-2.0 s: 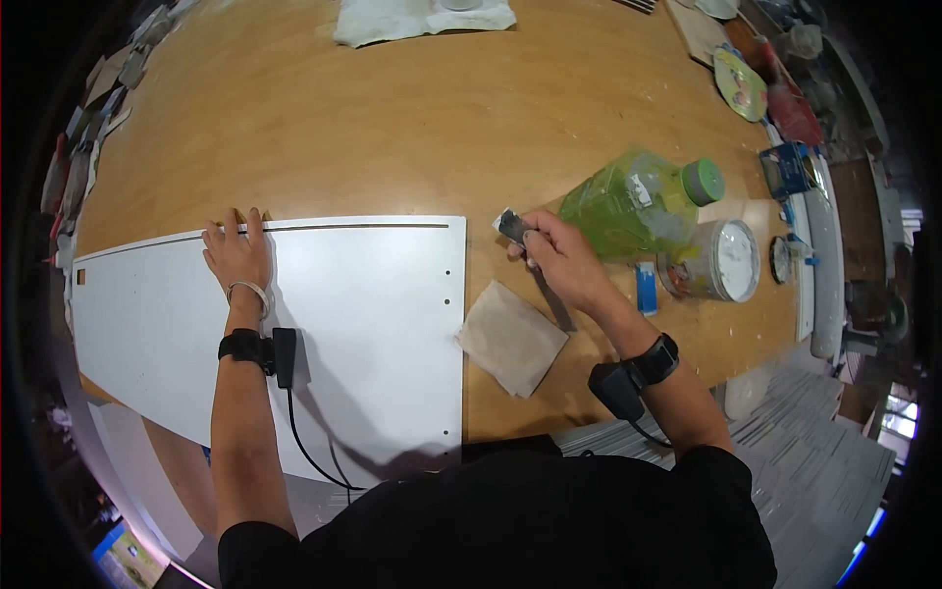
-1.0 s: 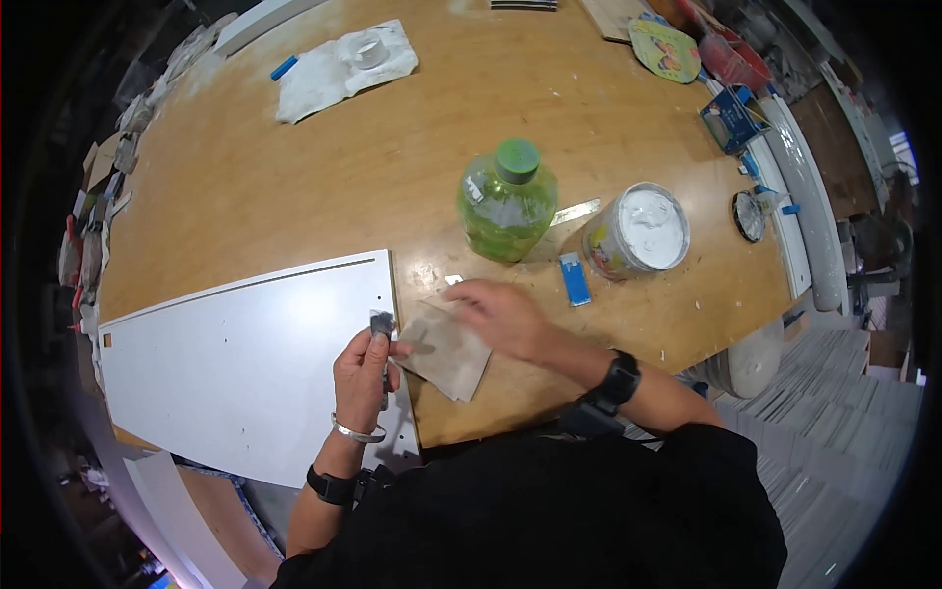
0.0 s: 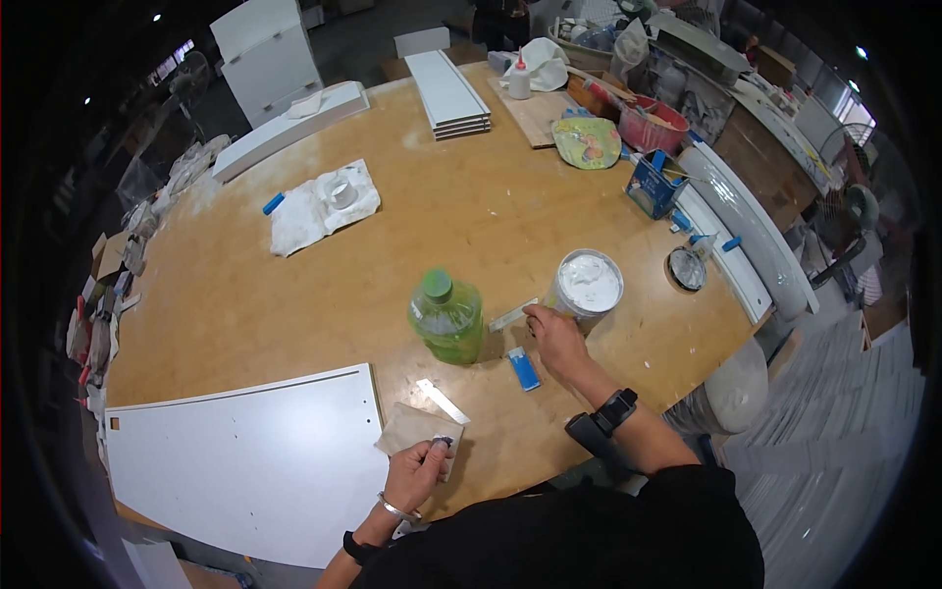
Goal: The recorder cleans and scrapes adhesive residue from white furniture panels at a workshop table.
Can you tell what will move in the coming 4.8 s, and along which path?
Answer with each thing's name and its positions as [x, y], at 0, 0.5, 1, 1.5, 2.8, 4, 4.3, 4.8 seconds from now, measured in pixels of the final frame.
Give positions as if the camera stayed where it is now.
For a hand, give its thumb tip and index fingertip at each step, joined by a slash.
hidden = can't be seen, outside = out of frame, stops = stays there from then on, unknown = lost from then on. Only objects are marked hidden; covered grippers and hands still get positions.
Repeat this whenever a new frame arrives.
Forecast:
putty knife with blue handle: [442, 446] [442, 449] [479, 410] [490, 415] hidden [543, 479] [550, 477] [531, 469]
narrow metal blade: [514, 314] [496, 325] [529, 371] hidden hidden [563, 479] [563, 488] [631, 454]
left hand: [441, 443]/[449, 460] [447, 444]/[450, 462] [476, 414]/[484, 420] [497, 421]/[496, 420] [519, 445]/[518, 449] [554, 494]/[554, 493] [556, 490]/[551, 494] [540, 478]/[544, 471]
right hand: [535, 324]/[528, 312] [513, 323]/[511, 315] [540, 379]/[540, 378] [505, 420]/[492, 406] [527, 438]/[520, 424] [560, 490]/[549, 471] [562, 486]/[548, 479] [638, 456]/[644, 443]

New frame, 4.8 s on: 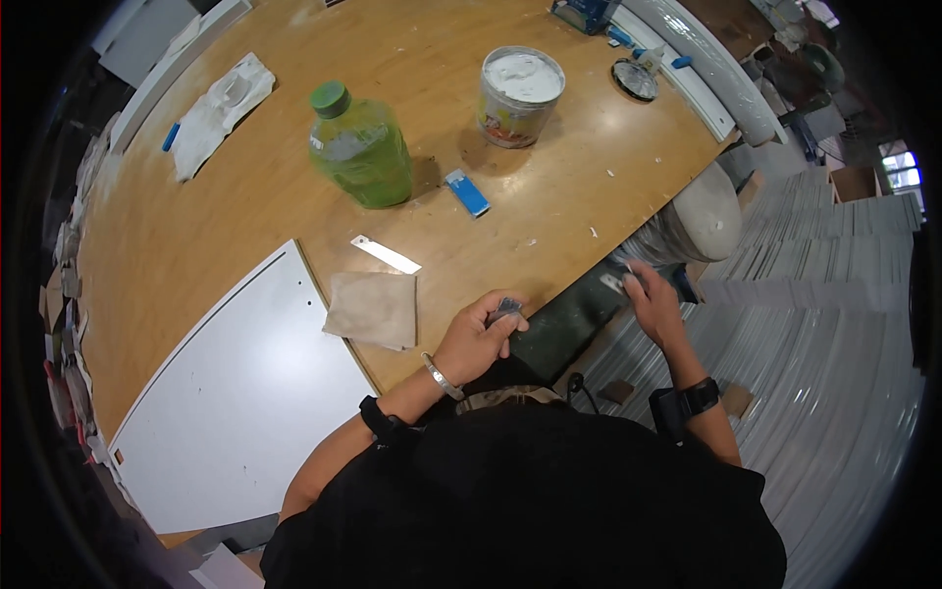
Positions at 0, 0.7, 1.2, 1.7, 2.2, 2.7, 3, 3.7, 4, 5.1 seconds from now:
putty knife with blue handle: [505, 311] [502, 221] [567, 81] [530, 100] [531, 88] [543, 83] [427, 221] [329, 208] [317, 239] [311, 228]
narrow metal blade: [614, 280] [550, 205] stops
folded beige cloth: [372, 308] [372, 308] [406, 323] [425, 329] stops
left hand: [518, 319]/[520, 311] [413, 238]/[412, 224] [378, 304]/[376, 289] [388, 306]/[383, 289] [363, 296]/[362, 283] [242, 332]/[235, 325] [211, 336]/[196, 336] stops
right hand: [623, 281]/[626, 266] [515, 227]/[499, 220] [591, 86]/[574, 67] [555, 91]/[533, 87] [553, 84]/[536, 79] [560, 91]/[543, 80] [447, 215]/[421, 202] [333, 210]/[316, 199] [331, 232]/[310, 230] [325, 214]/[309, 220]

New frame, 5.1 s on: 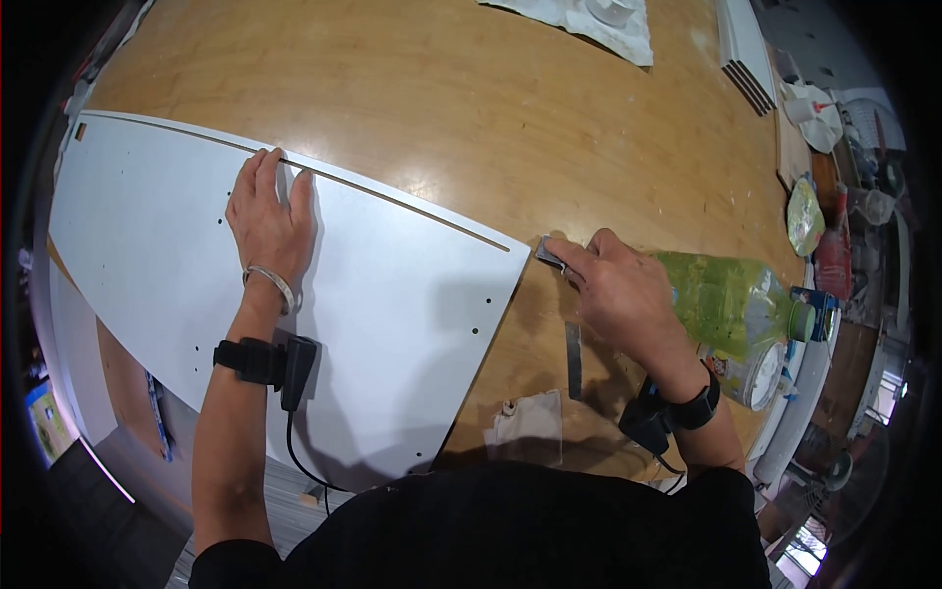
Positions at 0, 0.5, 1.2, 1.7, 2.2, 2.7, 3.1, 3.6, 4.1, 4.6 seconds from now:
putty knife with blue handle: [553, 258] [558, 258] [557, 257] [535, 273] [537, 269] [557, 264] [541, 274] [502, 400] [574, 205] [549, 207]
folded beige cloth: [527, 430] [527, 430] [527, 430] [527, 430] [527, 430] [527, 430] [527, 430] [516, 439] [576, 373] [576, 373]
left hand: [300, 174]/[276, 151] [301, 174]/[277, 150] [299, 174]/[275, 150] [296, 174]/[272, 152] [295, 174]/[272, 150] [296, 174]/[273, 151] [295, 174]/[271, 152] [308, 128]/[283, 109] [318, 139]/[291, 113] [316, 141]/[290, 115]
right hand: [585, 274]/[560, 247] [585, 277]/[560, 251] [583, 276]/[562, 249] [544, 301]/[540, 259] [546, 298]/[540, 258] [570, 291]/[563, 247] [564, 298]/[548, 261] [513, 428]/[503, 369] [587, 237]/[585, 192] [577, 224]/[556, 198]

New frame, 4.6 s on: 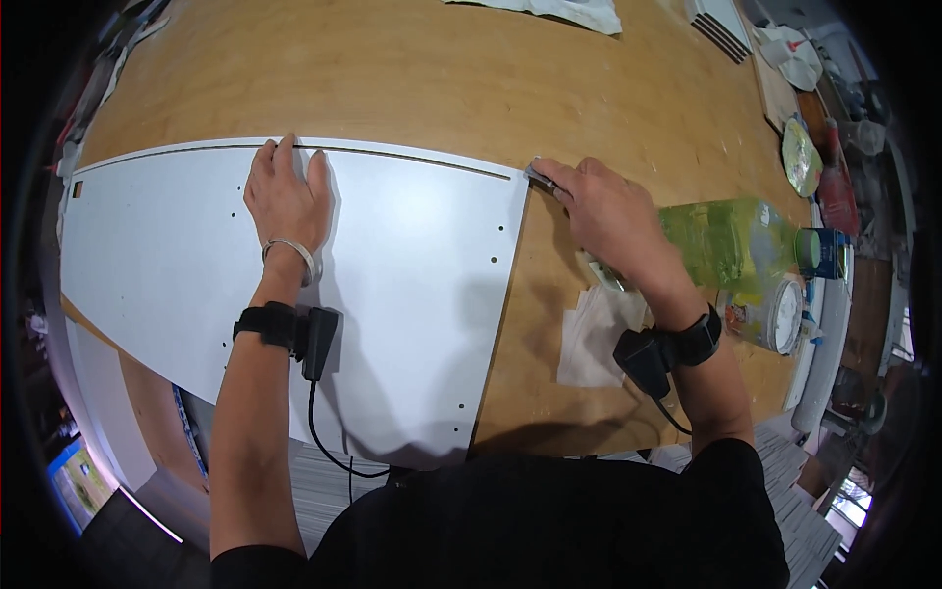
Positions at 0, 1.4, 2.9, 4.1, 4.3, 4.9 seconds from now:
putty knife with blue handle: [545, 181] [571, 157] [472, 476] [465, 471] stops
white panel with groove and cutout: [272, 287] [272, 287] [298, 262] [296, 236] [295, 233] [293, 223]
left hand: [314, 157]/[284, 137] [318, 163]/[289, 141] [325, 130]/[305, 108] [331, 129]/[315, 103] unknown
right hand: [573, 192]/[549, 172] [561, 168]/[554, 132] [461, 488]/[475, 464] [450, 479]/[467, 459] stops

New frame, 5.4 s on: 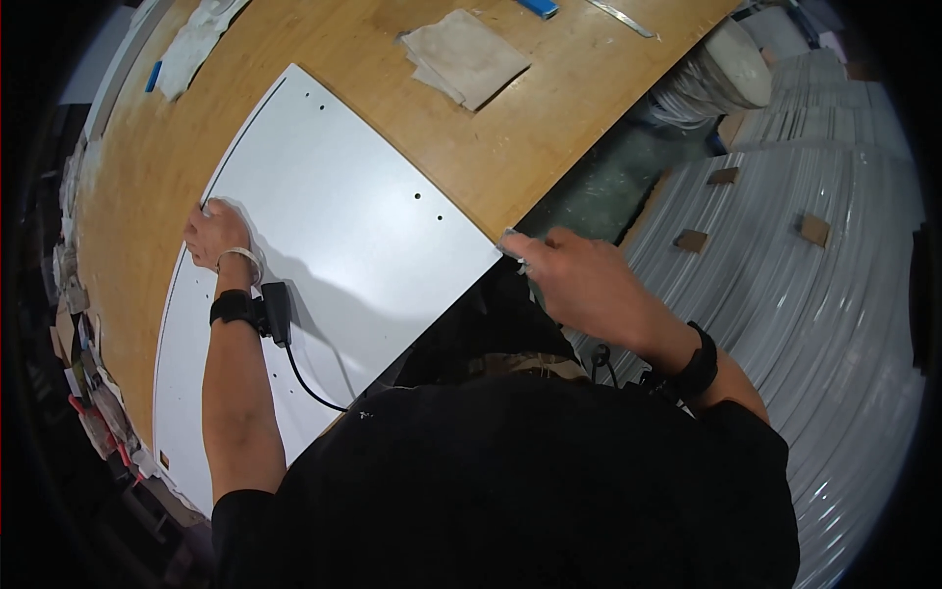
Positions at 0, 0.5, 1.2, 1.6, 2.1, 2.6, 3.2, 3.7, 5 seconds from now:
putty knife with blue handle: [515, 250] [542, 244] [577, 150] [585, 38] [585, 38] [585, 38] [585, 38] [585, 38] hidden
folded beige cloth: [464, 59] [464, 59] [464, 59] [460, 46] [340, 218] [333, 166] [294, 376] [318, 384] [178, 364]
white panel with groove and cutout: [280, 280] [294, 265] [287, 305] [292, 300] [264, 332] [264, 332] [264, 332] [264, 332] [265, 401]
left hand: [211, 200]/[194, 205] [219, 191]/[200, 193] [229, 197]/[212, 196] [282, 273]/[255, 257] [294, 383]/[264, 375] [236, 453]/[220, 456] [229, 465]/[216, 467] [231, 467]/[220, 469] [260, 526]/[252, 528]
right hand: [544, 273]/[518, 238] [513, 261]/[528, 216] [558, 153]/[566, 123] [448, 93]/[452, 35] [366, 221]/[333, 197] [327, 198]/[313, 159] [311, 396]/[277, 383] [337, 399]/[295, 382] [185, 404]/[168, 394]

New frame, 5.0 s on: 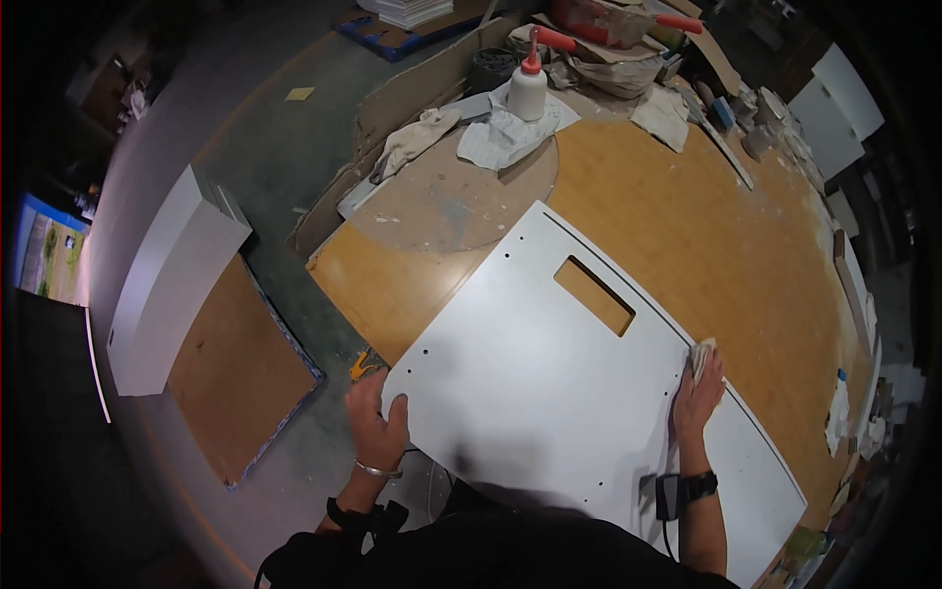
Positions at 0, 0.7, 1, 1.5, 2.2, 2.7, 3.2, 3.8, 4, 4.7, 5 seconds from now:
putty knife with blue handle: hidden hidden hidden hidden hidden hidden hidden [762, 584] [754, 583] [756, 518] [583, 476]
folded beige cloth: [704, 358] [557, 214] [408, 446] [414, 430] [551, 301] [648, 363] [771, 489] [787, 532] stops
white panel with groove and cutout: [596, 420] [593, 425] [609, 401] [612, 397] [604, 426] [613, 446] [637, 451] [674, 455] [669, 452] [627, 432] [621, 389]
left hand: [400, 399]/[384, 371] [337, 412]/[394, 389] [321, 407]/[394, 389] [328, 403]/[394, 381] [387, 404]/[400, 391] [373, 393]/[343, 374] [468, 362]/[457, 361] [632, 419]/[599, 410] [620, 424]/[586, 417] [516, 482]/[514, 475] [490, 452]/[491, 446]
right hand: [682, 369]/[701, 344] [541, 246]/[537, 215] [428, 460]/[389, 451] [437, 451]/[396, 439] [517, 329]/[517, 295] [657, 368]/[647, 345] [766, 496]/[774, 487] [752, 587]/outside [741, 586]/[747, 585] [761, 510]/[761, 481] [588, 482]/[579, 445]

